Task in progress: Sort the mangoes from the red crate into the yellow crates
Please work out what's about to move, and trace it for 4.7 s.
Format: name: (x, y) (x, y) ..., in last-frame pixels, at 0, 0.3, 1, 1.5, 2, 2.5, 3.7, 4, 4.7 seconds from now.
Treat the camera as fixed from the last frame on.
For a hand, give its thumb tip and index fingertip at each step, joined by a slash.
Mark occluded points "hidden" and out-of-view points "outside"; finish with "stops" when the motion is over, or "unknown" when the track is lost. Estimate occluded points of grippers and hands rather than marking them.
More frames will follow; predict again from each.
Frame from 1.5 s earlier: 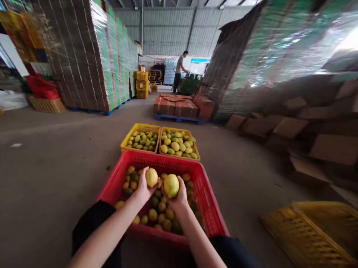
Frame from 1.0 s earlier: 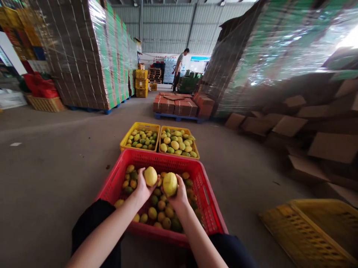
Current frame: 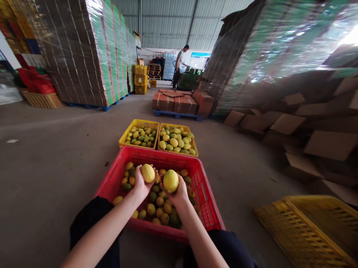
small yellow mango: (148, 173) (153, 170) (156, 165) (158, 165) (159, 163) (157, 163) (157, 167) (157, 165) (150, 174)
large yellow-green mango: (171, 181) (174, 174) (176, 171) (177, 168) (177, 166) (176, 169) (173, 173) (176, 168) (173, 179)
left hand: (143, 165)/(149, 165) (149, 164)/(155, 166) (157, 163)/(156, 161) (160, 168)/(154, 159) (160, 168)/(155, 159) (153, 162)/(156, 161) (156, 162)/(159, 164) (163, 174)/(158, 158) (148, 164)/(155, 163)
right hand: (174, 174)/(170, 172) (178, 169)/(173, 168) (178, 166)/(178, 167) (170, 174)/(181, 163) (175, 170)/(181, 163) (177, 166)/(173, 166) (176, 165)/(172, 168) (168, 172)/(181, 163) (178, 169)/(171, 166)

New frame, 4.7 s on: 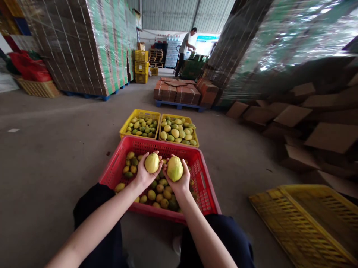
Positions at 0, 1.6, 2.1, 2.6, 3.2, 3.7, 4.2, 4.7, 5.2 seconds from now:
large yellow-green mango: (175, 168) (179, 172) (190, 179) (191, 149) (192, 127) stops
slender yellow mango: hidden hidden hidden hidden hidden hidden hidden (142, 171) (132, 176)
left hand: (150, 153)/(157, 152) (123, 137)/(125, 139) (121, 157)/(117, 151) (122, 157)/(117, 150) (122, 157)/(117, 149) (121, 156)/(116, 148) (121, 156)/(117, 147) (142, 163)/(148, 164) (132, 169)/(136, 170)
right hand: (180, 158)/(173, 155) (185, 163)/(180, 161) (192, 168)/(190, 170) unknown

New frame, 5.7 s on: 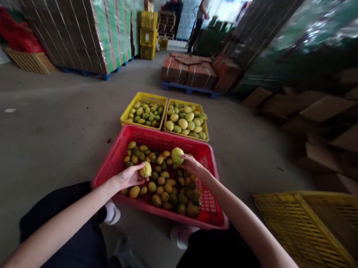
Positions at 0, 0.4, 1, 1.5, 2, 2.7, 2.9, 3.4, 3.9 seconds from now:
slender yellow mango: (145, 170) (148, 165) (160, 161) (164, 167) (163, 166) (165, 161) (168, 165) (166, 162) (159, 164)
large green mango: (177, 156) (201, 169) (173, 171) (186, 174) (188, 173) (192, 169) (189, 171) (184, 167) (175, 172)
left hand: (146, 164)/(149, 169) (154, 173)/(151, 160) (167, 170)/(157, 154) (174, 180)/(168, 159) (170, 174)/(164, 160) (172, 175)/(164, 153) (173, 178)/(167, 157) (161, 158)/(163, 152) (168, 165)/(162, 160)
right hand: (183, 151)/(181, 153) (210, 173)/(198, 160) (163, 181)/(171, 161) (180, 177)/(189, 163) (178, 178)/(193, 160) (182, 173)/(199, 162) (180, 175)/(196, 168) (187, 173)/(186, 159) (170, 172)/(173, 163)

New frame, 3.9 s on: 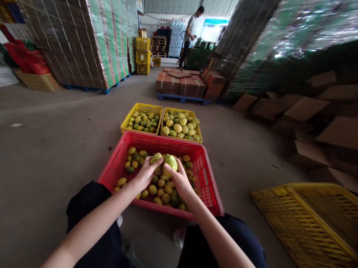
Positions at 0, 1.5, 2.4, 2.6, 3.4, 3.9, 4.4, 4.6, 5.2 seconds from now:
slender yellow mango: (156, 159) (156, 167) (153, 160) (154, 160) (160, 156) (158, 154) (152, 155) stops
large green mango: (170, 165) (173, 172) (172, 165) (171, 166) (175, 157) (176, 157) (171, 162) (174, 164) (174, 165)
left hand: (163, 158)/(159, 157) (158, 154)/(164, 165) (151, 154)/(159, 155) (151, 155)/(160, 157) (166, 161)/(160, 149) (161, 157)/(158, 147) (153, 148)/(157, 150) (151, 146)/(157, 151) (149, 149)/(156, 150)
right hand: (166, 164)/(168, 158) (177, 157)/(169, 163) (174, 157)/(169, 158) (175, 159)/(166, 160) (170, 161)/(175, 149) (173, 161)/(178, 154) (173, 155)/(171, 155) (177, 152)/(173, 154) (176, 156)/(172, 157)

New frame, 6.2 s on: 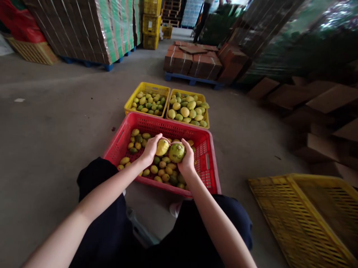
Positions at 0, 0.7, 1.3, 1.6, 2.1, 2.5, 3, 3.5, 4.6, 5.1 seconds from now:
slender yellow mango: (162, 147) (164, 147) (164, 149) (165, 151) (163, 146) (160, 142) (156, 140) (157, 139) (144, 111) hidden
large green mango: (177, 152) (177, 152) (176, 153) (175, 154) (176, 152) (178, 147) (178, 149) (177, 148) (195, 152) (186, 158)
left hand: (161, 134)/(168, 142) (164, 132)/(170, 144) (165, 137)/(168, 146) (166, 142)/(169, 148) (162, 133)/(167, 141) (157, 132)/(164, 135) (154, 130)/(161, 133) (156, 130)/(158, 132) (144, 100)/(143, 107) (127, 136)/(120, 133)
right hand: (182, 140)/(175, 145) (180, 141)/(173, 145) (180, 143)/(172, 147) (179, 143)/(172, 146) (183, 138)/(175, 144) (183, 137)/(180, 138) (183, 138)/(179, 141) (183, 141)/(180, 141) (199, 144)/(197, 142) (193, 151)/(189, 150)

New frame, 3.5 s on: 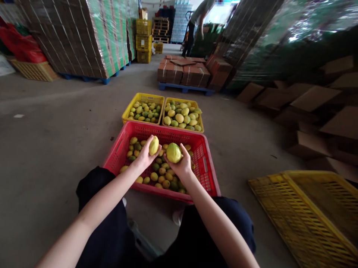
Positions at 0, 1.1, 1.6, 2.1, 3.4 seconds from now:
slender yellow mango: (154, 145) (140, 119) hidden hidden hidden
large green mango: (173, 153) (190, 155) (183, 162) (182, 121) hidden
left hand: (152, 136)/(154, 139) (140, 110)/(140, 116) (126, 144)/(119, 141) (123, 147)/(118, 141) (124, 147)/(119, 139)
right hand: (178, 146)/(175, 145) (194, 147)/(192, 146) (189, 155)/(185, 154) (182, 117)/(184, 117) (165, 174)/(166, 165)

